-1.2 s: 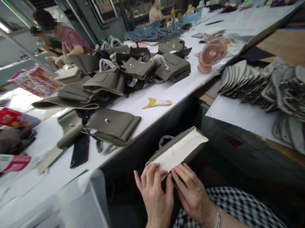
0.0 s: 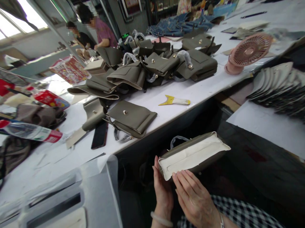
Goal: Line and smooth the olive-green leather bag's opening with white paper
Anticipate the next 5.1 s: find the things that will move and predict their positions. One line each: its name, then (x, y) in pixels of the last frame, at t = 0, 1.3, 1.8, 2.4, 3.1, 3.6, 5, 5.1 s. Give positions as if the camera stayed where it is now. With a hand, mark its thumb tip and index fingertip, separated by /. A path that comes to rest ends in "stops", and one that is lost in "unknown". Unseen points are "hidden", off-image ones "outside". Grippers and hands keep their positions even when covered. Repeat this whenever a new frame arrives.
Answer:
yellow scraper with white handle: (173, 101) (173, 101) (173, 101) (173, 101) (275, 132) (248, 167) (232, 167) (231, 166)

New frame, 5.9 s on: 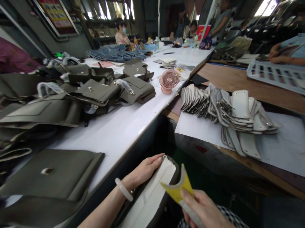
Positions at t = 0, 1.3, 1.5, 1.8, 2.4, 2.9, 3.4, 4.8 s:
yellow scraper with white handle: (184, 195) (157, 156) (156, 156) (161, 155) (173, 153) (173, 153) (175, 156) (163, 150)
left hand: (164, 157)/(166, 155) (163, 156)/(168, 164) (163, 158)/(167, 167) (162, 159)/(163, 172) (161, 159)/(150, 145) (161, 157)/(164, 154) (162, 157)/(165, 157) outside/(121, 212)
right hand: (179, 182)/(180, 205) (154, 162)/(155, 165) (154, 162)/(155, 164) unknown

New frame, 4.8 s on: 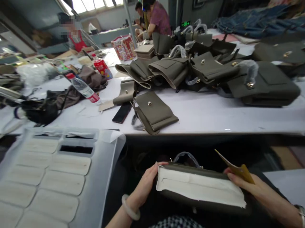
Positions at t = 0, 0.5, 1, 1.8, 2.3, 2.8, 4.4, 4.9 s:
yellow scraper with white handle: (242, 174) (214, 168) (165, 162) (165, 163) (168, 166) (175, 175) (163, 212) (162, 206)
left hand: (159, 162)/(169, 164) (157, 169)/(165, 164) (155, 170)/(148, 158) (155, 171)/(154, 162) (155, 172)/(154, 162) (156, 173)/(160, 164) unknown
right hand: (229, 174)/(225, 175) (207, 163)/(209, 162) (154, 161)/(165, 156) (151, 165)/(160, 157) (153, 164)/(162, 158) (159, 169)/(169, 165) (154, 200)/(150, 206) (156, 193)/(148, 199)

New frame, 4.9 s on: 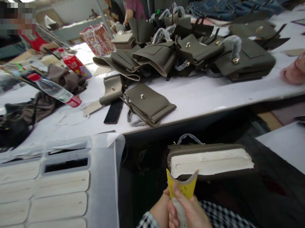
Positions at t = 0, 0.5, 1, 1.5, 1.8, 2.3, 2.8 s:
yellow scraper with white handle: (182, 194) (181, 191) (183, 189) (186, 187) (192, 186) (226, 179) (206, 91)
right hand: (174, 183)/(165, 193) (175, 179)/(165, 195) (176, 180)/(165, 197) (179, 178)/(169, 197) (182, 176)/(180, 208) (217, 171)/(209, 187) (202, 96)/(206, 91)

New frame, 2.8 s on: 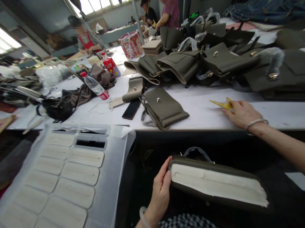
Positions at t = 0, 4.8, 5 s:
yellow scraper with white handle: (227, 104) (229, 111) (229, 111)
white handwritten paper note: hidden (135, 112) (182, 151)
left hand: (169, 170)/(171, 157) (126, 113)/(135, 108) (169, 149)/(176, 141)

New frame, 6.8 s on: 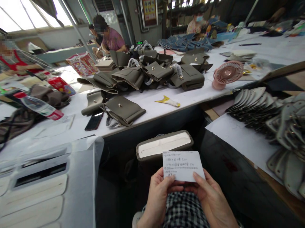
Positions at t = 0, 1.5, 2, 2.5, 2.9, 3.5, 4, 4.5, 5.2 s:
right hand: (194, 171)/(189, 163) (185, 191)/(175, 180) (184, 190)/(175, 178) (182, 190)/(174, 175) (183, 189)/(173, 174) (186, 185)/(176, 171) (189, 184)/(180, 170) (190, 184)/(182, 170) (193, 183)/(186, 168)

